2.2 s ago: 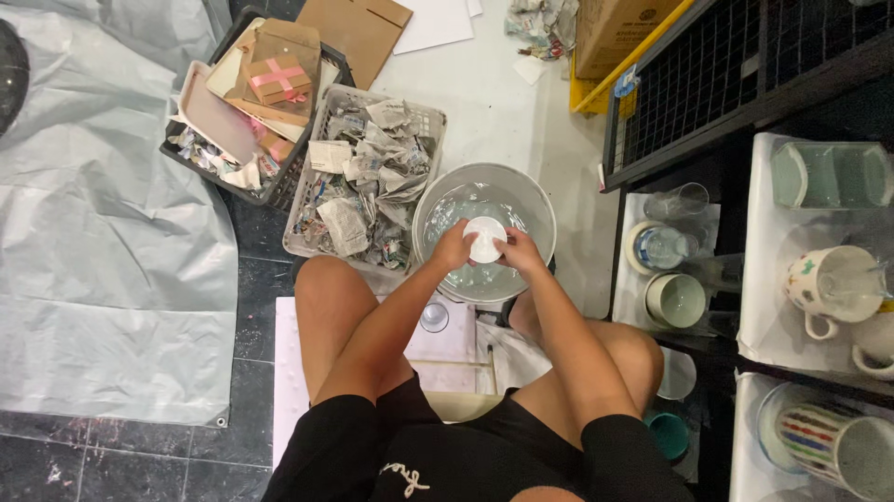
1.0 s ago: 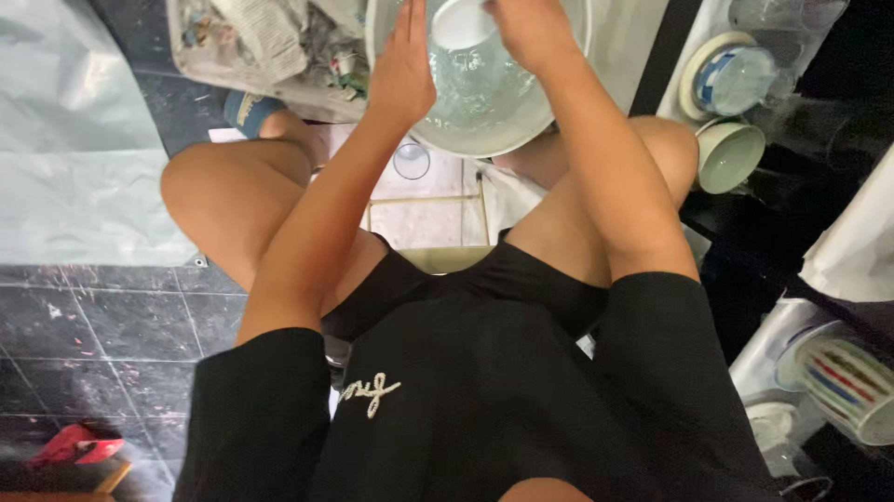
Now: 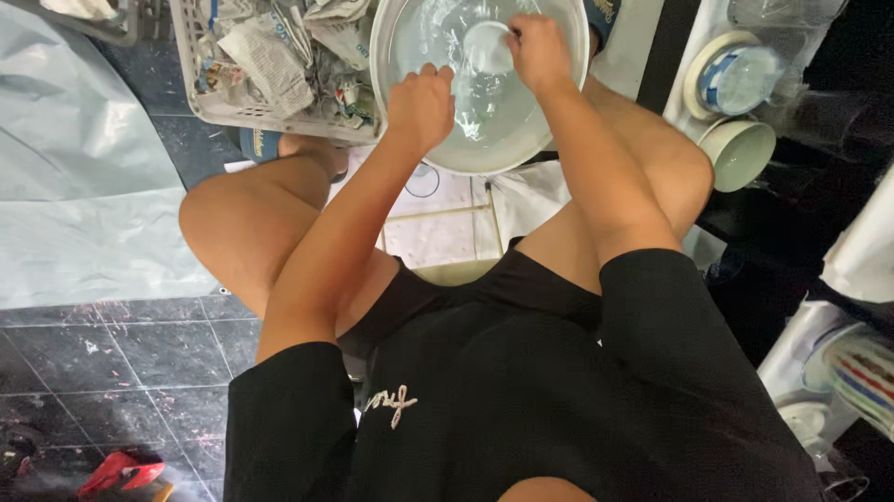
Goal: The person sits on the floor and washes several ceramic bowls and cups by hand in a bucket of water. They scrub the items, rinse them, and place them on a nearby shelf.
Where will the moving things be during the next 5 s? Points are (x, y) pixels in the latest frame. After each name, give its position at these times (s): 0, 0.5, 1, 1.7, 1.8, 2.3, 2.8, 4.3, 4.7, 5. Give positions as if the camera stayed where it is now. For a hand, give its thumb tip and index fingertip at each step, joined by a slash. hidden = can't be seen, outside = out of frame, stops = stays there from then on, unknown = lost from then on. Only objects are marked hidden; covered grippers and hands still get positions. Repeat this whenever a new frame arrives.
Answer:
small white bowl with blue-patterned outside: (489, 49) (474, 90) (461, 73) (471, 75) (472, 73) (478, 63) (479, 21) (492, 83) (495, 79) (487, 70)
left hand: (449, 100)/(444, 82) (444, 76)/(439, 57) (448, 67)/(430, 42) (452, 68)/(449, 59) (451, 71)/(449, 56) (461, 82)/(440, 29) (467, 98)/(452, 52) (475, 89)/(472, 71) (487, 79)/(480, 54) (472, 81)/(467, 36)
right hand: (509, 38)/(510, 30) (494, 79)/(490, 72) (483, 59)/(480, 54) (479, 58)/(473, 56) (481, 60)/(473, 55) (482, 68)/(474, 34) (504, 33)/(493, 8) (507, 70)/(503, 59) (503, 62)/(500, 54) (506, 69)/(493, 48)

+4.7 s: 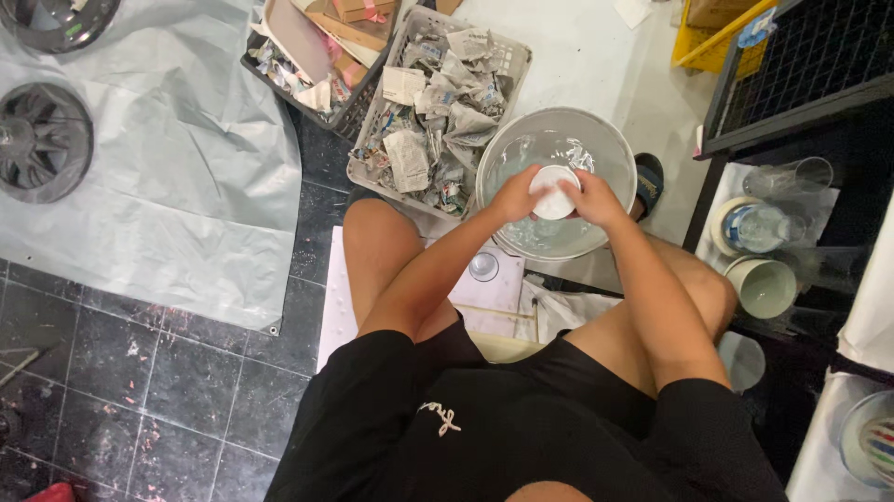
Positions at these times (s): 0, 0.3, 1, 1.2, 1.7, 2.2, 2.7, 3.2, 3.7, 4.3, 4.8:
small white bowl with blue-patterned outside: (555, 192) (551, 184) (555, 167) (556, 162) (541, 165) (537, 206) (528, 189) (519, 209) (514, 204) (524, 200) (517, 192)
left hand: (549, 189)/(548, 174) (539, 187)/(542, 160) (518, 206)/(531, 192) (530, 215)/(530, 197) (524, 205)/(525, 194) (524, 201)/(523, 190) (521, 175)/(519, 135) (519, 199)/(513, 191) (511, 206)/(511, 184) (523, 188)/(524, 179) (508, 191)/(524, 187)
right hand: (563, 183)/(560, 180) (565, 186)/(558, 173) (580, 170)/(566, 148) (578, 168)/(562, 145) (559, 166)/(551, 151) (547, 199)/(549, 188) (548, 189)/(542, 179) (533, 207)/(533, 198) (524, 203)/(528, 194) (531, 189)/(530, 192) (529, 193)/(558, 175)

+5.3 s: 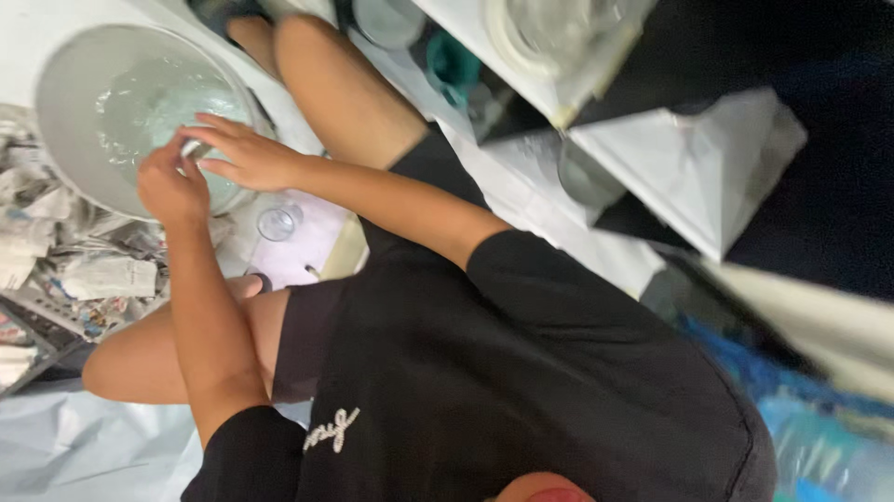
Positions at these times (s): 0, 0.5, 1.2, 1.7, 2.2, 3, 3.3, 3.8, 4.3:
small white bowl with blue-patterned outside: (194, 148) (222, 146) (207, 103) (268, 146) (210, 143) (205, 134) (210, 130) (174, 119) (210, 87)
left hand: (185, 153)/(184, 124) (208, 149)/(204, 140) (231, 164)/(202, 144) (195, 161)/(189, 146) (181, 163)/(151, 150) (189, 143)/(173, 138) (211, 145)/(179, 137) (223, 154)/(177, 146) (257, 172)/(251, 158)
right hand: (202, 153)/(180, 114) (239, 137)/(209, 116) (216, 96)/(217, 90) (266, 133)/(267, 129) (223, 122)/(225, 122) (200, 115)/(209, 111) (211, 122)/(202, 113) (186, 101)/(159, 97) (221, 76)/(206, 65)

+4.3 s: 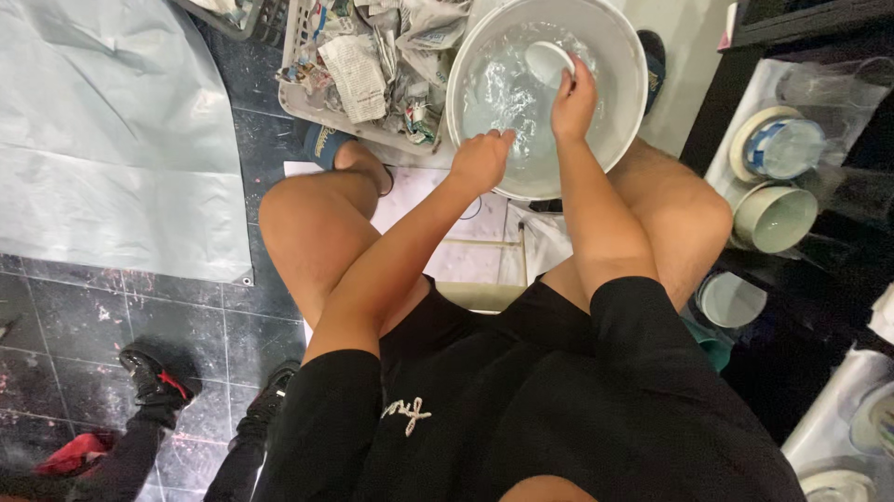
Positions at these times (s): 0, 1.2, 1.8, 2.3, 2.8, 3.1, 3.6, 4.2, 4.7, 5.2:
small white bowl with blue-patterned outside: (549, 64) (527, 104) (530, 111) (528, 111) (527, 110) (538, 78) (538, 84) (501, 112) (510, 106) (517, 106)
left hand: (495, 157)/(505, 143) (515, 102)/(509, 86) (519, 110)/(515, 81) (517, 117)/(512, 88) (506, 133)/(511, 78) (503, 139)/(502, 83) (488, 137)/(502, 116) (484, 105)/(497, 81) (501, 93)/(496, 74) (509, 105)/(500, 80)
right hand: (566, 72)/(570, 54) (548, 95)/(551, 83) (542, 111)/(538, 95) (533, 112)/(529, 97) (532, 108)/(529, 97) (555, 84)/(550, 61) (554, 94)/(560, 80) (517, 112)/(518, 101) (529, 100)/(530, 93) (526, 103)/(527, 92)

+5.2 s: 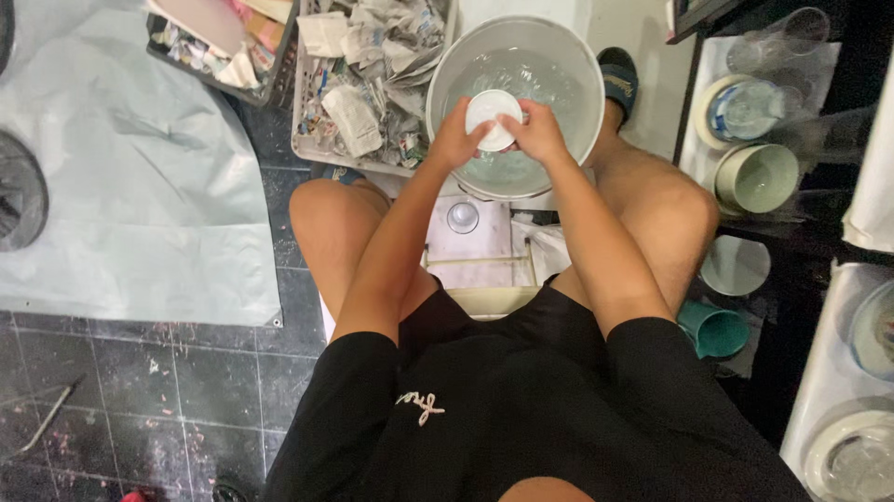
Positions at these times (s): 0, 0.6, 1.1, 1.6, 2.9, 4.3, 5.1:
small white bowl with blue-patterned outside: (493, 120) (491, 125) (495, 107) (515, 95) (485, 109) hidden (488, 132)
left hand: (484, 119)/(474, 100) (482, 121)/(473, 111) (477, 129)/(473, 84) (468, 162)/(477, 131) (476, 110)/(464, 88) (465, 133)/(458, 102) (478, 157)/(484, 144)
right hand: (501, 116)/(502, 108) (498, 121)/(498, 118) (513, 106)/(505, 84) (531, 101)/(536, 95) (494, 94)/(496, 93) (516, 90)/(525, 96) (507, 127)/(507, 123)

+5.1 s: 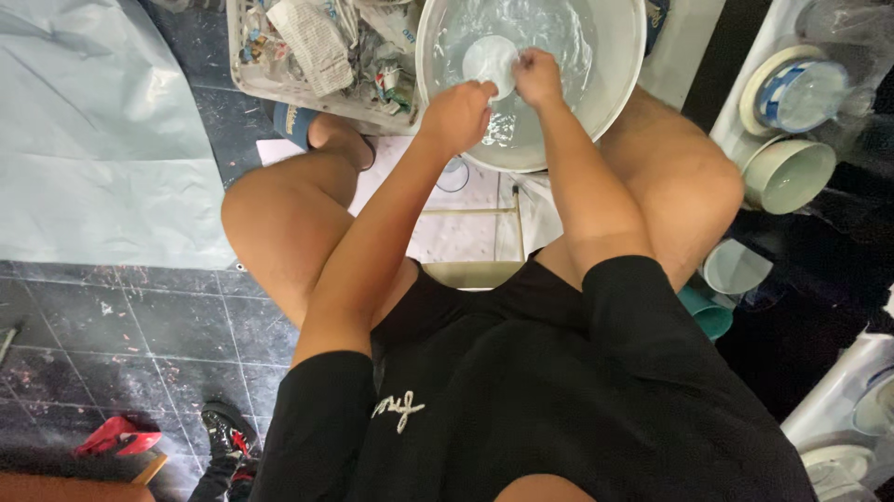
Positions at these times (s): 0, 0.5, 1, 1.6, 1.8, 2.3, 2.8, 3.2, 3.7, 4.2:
small white bowl with blue-patterned outside: (490, 66) (497, 72) (496, 86) (540, 47) (534, 43) (519, 64) (591, 117) (750, 420) outside outside
left hand: (483, 109)/(491, 93) (483, 57)/(464, 29) (480, 79)/(464, 32) (464, 75)/(474, 12) (462, 78)/(470, 11) (464, 77)/(469, 2) (524, 82)/(506, 60) (606, 235)/(581, 237) (641, 467)/(611, 463) outside
right hand: (513, 61)/(514, 55) (518, 44)/(516, 36) (497, 70)/(513, 59) (558, 31)/(562, 26) (551, 34)/(555, 32) (534, 46)/(533, 33) (563, 70)/(582, 40) (693, 304)/(725, 297) outside outside

